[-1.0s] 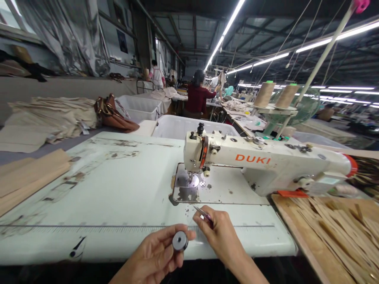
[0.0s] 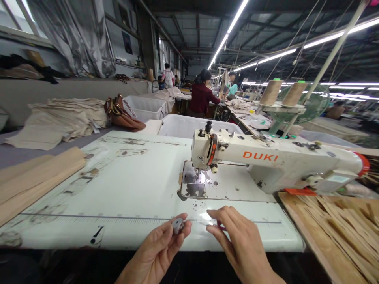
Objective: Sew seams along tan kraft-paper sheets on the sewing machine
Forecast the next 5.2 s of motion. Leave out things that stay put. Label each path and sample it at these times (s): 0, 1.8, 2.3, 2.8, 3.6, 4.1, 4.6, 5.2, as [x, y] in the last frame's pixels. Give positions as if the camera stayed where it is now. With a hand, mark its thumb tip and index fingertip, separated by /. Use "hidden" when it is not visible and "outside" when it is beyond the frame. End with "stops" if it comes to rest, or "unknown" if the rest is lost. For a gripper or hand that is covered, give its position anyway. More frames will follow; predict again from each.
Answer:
round metal bobbin case: [178, 225] hidden outside outside outside outside outside outside
left hand: [177, 229]/[181, 218] [6, 255]/[17, 247] outside outside unknown

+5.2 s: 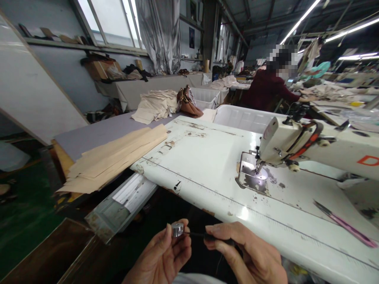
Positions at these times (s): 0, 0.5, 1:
round metal bobbin case: [177, 230] [176, 228] [117, 224]
small black screwdriver: [211, 237] [210, 239] [177, 207]
left hand: [178, 228]/[182, 222] [174, 228]/[178, 220] [113, 226]/[123, 217]
right hand: [215, 245]/[213, 233] [211, 247]/[219, 243] [179, 210]/[178, 205]

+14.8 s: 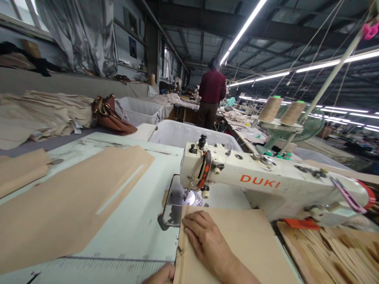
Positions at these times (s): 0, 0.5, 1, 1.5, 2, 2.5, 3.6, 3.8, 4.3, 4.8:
tan sheet with slot: [77, 203] [122, 210] [153, 216] [145, 260] [147, 261] [148, 248] [136, 256] [135, 256] [137, 252] [139, 227]
tan sheet with zipper: [231, 246] [230, 224] [231, 224] [242, 253] [246, 262] [244, 254] [239, 265] [238, 263] [237, 259] [236, 259]
right hand: [188, 232]/[179, 224] [185, 227]/[180, 222] [187, 231]/[179, 218] [189, 236]/[180, 216] [190, 245]/[182, 233] [189, 248]/[181, 235] [189, 248]/[181, 223] [191, 250]/[182, 222] [191, 249]/[183, 223] [182, 240]/[183, 229]

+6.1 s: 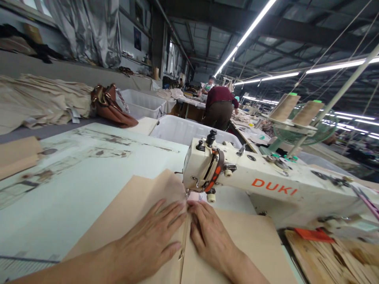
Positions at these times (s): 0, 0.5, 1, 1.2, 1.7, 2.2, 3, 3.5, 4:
tan sheet with slot: [136, 225] [142, 217] [147, 211] [148, 207] [149, 209] [129, 260] [124, 283] [109, 279] [109, 283]
tan sheet with zipper: [240, 248] [240, 244] [239, 233] [239, 230] [239, 234] [243, 267] outside outside outside
left hand: [177, 242]/[189, 216] [176, 240]/[190, 211] [178, 231]/[192, 201] [177, 232]/[190, 201] [176, 226]/[191, 202] outside outside outside outside
right hand: [197, 227]/[187, 214] [199, 228]/[187, 210] [199, 217]/[189, 200] [198, 218]/[189, 199] [198, 213]/[189, 197] outside [209, 275]/[196, 279] outside outside

